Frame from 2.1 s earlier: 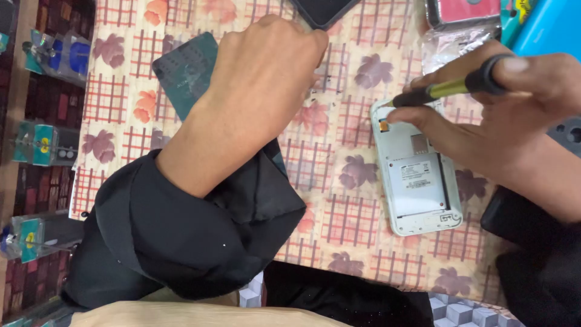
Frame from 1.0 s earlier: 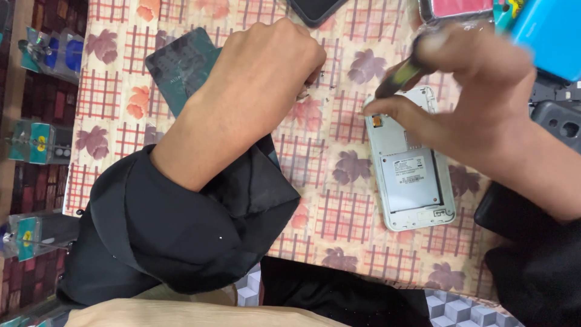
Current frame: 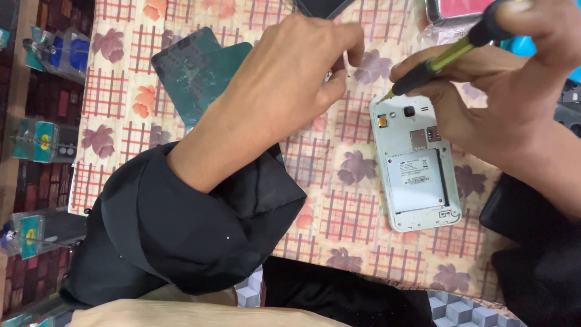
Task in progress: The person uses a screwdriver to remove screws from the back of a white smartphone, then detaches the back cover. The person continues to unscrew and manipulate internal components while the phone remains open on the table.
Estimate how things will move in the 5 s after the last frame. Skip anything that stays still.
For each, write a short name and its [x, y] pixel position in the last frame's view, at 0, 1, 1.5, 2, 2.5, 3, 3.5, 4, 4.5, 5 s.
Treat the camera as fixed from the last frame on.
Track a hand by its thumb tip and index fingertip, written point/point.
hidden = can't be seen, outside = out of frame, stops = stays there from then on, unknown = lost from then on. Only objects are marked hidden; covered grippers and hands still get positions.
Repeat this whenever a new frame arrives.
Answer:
black and green screwdriver: [441, 63] [457, 61] [431, 90] [454, 70] [484, 52] [524, 76] [512, 88] [506, 96] [503, 73] [512, 110]
left hand: [341, 74]/[342, 60] [331, 75]/[332, 69] [350, 83]/[350, 73] [366, 81]/[369, 73] [377, 99]/[372, 93] [394, 107]/[391, 103] [396, 109]/[390, 105] [393, 111]/[389, 107] [386, 73]/[375, 67] [379, 68]/[368, 65]
right hand: [405, 102]/[482, 43] [414, 98]/[501, 35] [408, 110]/[434, 66] [410, 100]/[463, 37] [436, 84]/[501, 31] [495, 86]/[513, 62] [480, 88]/[494, 65] [472, 100]/[485, 79] [470, 85]/[478, 69] [486, 112]/[493, 92]

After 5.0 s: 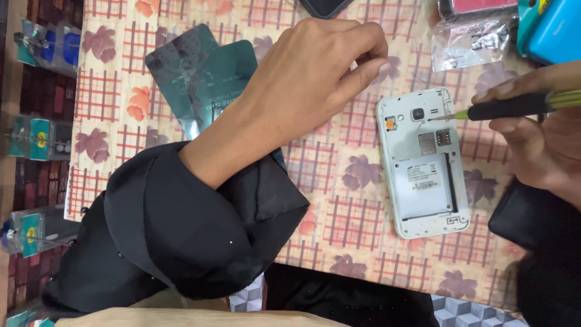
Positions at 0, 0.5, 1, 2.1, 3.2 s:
black and green screwdriver: [522, 105] [517, 106] [515, 105] [516, 138] [519, 253]
left hand: [385, 63]/[374, 60] [385, 66]/[374, 58] [384, 65]/[373, 58] [404, 144]/[407, 138] [393, 102]/[395, 90]
right hand: [495, 108]/[502, 87] [491, 117]/[493, 92] [491, 112]/[503, 88] [506, 143]/[507, 116] [500, 245]/[496, 236]

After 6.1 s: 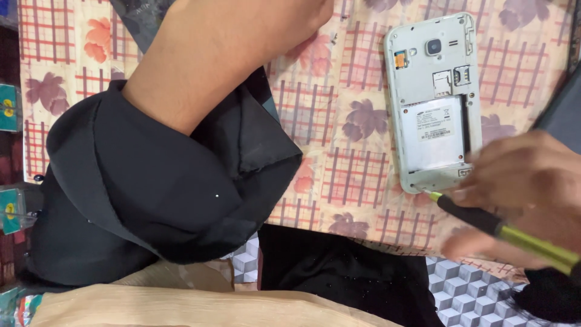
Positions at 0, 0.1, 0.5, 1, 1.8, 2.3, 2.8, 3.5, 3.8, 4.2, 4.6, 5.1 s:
black and green screwdriver: [497, 227] [505, 213] [504, 222] [499, 208] [495, 240] [492, 232] [508, 225] [547, 218] [542, 221] [539, 220] [511, 248] [507, 254]
white smartphone: [434, 103] [434, 103] [434, 103] [434, 103] [426, 108] [429, 111] [424, 115] [430, 109] stops
right hand: [457, 225]/[448, 201] [465, 226]/[450, 206] [459, 227]/[455, 208] [479, 241]/[461, 202] [468, 240]/[433, 212] [447, 259]/[447, 207] [476, 224]/[487, 201] [530, 221]/[527, 209] [535, 217]/[527, 210] [547, 216]/[529, 210] [489, 244]/[499, 235] [478, 255]/[481, 237]

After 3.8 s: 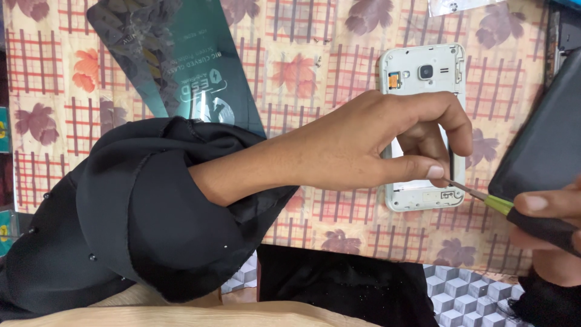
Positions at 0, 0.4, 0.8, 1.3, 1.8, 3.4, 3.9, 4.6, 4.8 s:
black and green screwdriver: [536, 223] [533, 224] [506, 256] [502, 264] [503, 259] [497, 263] [498, 250] [492, 254] [502, 230]
left hand: [445, 175]/[459, 150] [444, 169]/[462, 131] [449, 145]/[454, 121] [445, 144]/[454, 118] [414, 51]/[420, 42] unknown
right hand: [529, 219]/[521, 212] [541, 220]/[523, 214] [485, 252]/[494, 245] [474, 265]/[476, 249] [453, 255]/[450, 236] [469, 278]/[447, 242] [480, 259]/[453, 230] [468, 249]/[439, 222] [482, 232]/[461, 212]

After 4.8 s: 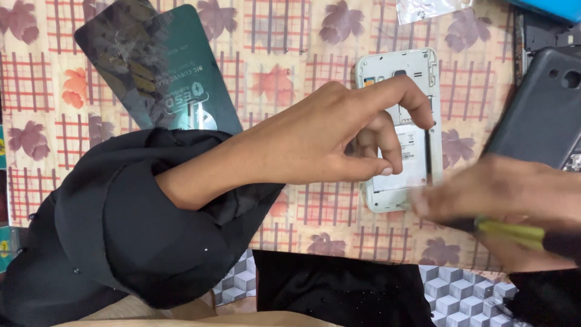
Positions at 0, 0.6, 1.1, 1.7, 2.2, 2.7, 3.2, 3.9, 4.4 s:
black and green screwdriver: [490, 228] [484, 241] [475, 251] [516, 252] [509, 261] [513, 260] [512, 249] [507, 240] [514, 231]
left hand: [373, 158]/[418, 119] [392, 167]/[408, 146] [403, 174]/[433, 148] [416, 187]/[429, 157] [415, 187]/[432, 153] [416, 185]/[436, 148] [418, 178]/[435, 135] [337, 181]/[329, 182] [403, 182]/[406, 181]
right hand: [472, 231]/[450, 211] [529, 283]/[417, 214] [499, 299]/[432, 220] [522, 250]/[492, 224] [505, 246]/[488, 233] [501, 250]/[505, 231] [496, 221]/[486, 213] [508, 228]/[491, 209] [505, 227]/[498, 211]

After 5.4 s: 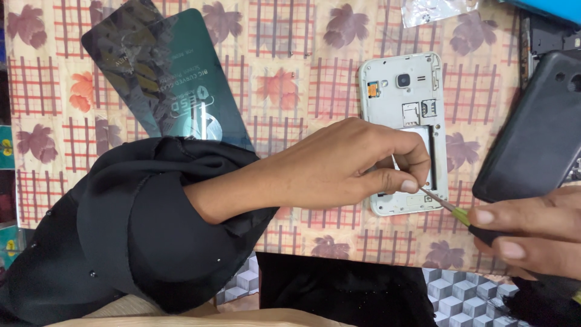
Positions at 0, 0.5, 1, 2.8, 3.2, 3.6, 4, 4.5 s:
black and green screwdriver: [517, 250] [517, 252] [514, 265] [506, 260] [510, 246] [508, 250] [511, 256] [512, 254]
left hand: [416, 192]/[413, 185] [421, 186]/[430, 165] [418, 185]/[428, 164] [289, 19]/[277, 14] [307, 58]/[299, 47] [329, 57]/[329, 36] [385, 109]/[378, 106] [389, 125]/[392, 111]
right hand: [516, 253]/[525, 241] [493, 239]/[502, 234] [493, 256]/[489, 248] [469, 257]/[461, 233] [477, 248]/[467, 225] [481, 267]/[467, 241] [466, 258]/[454, 239] [469, 276]/[470, 223]

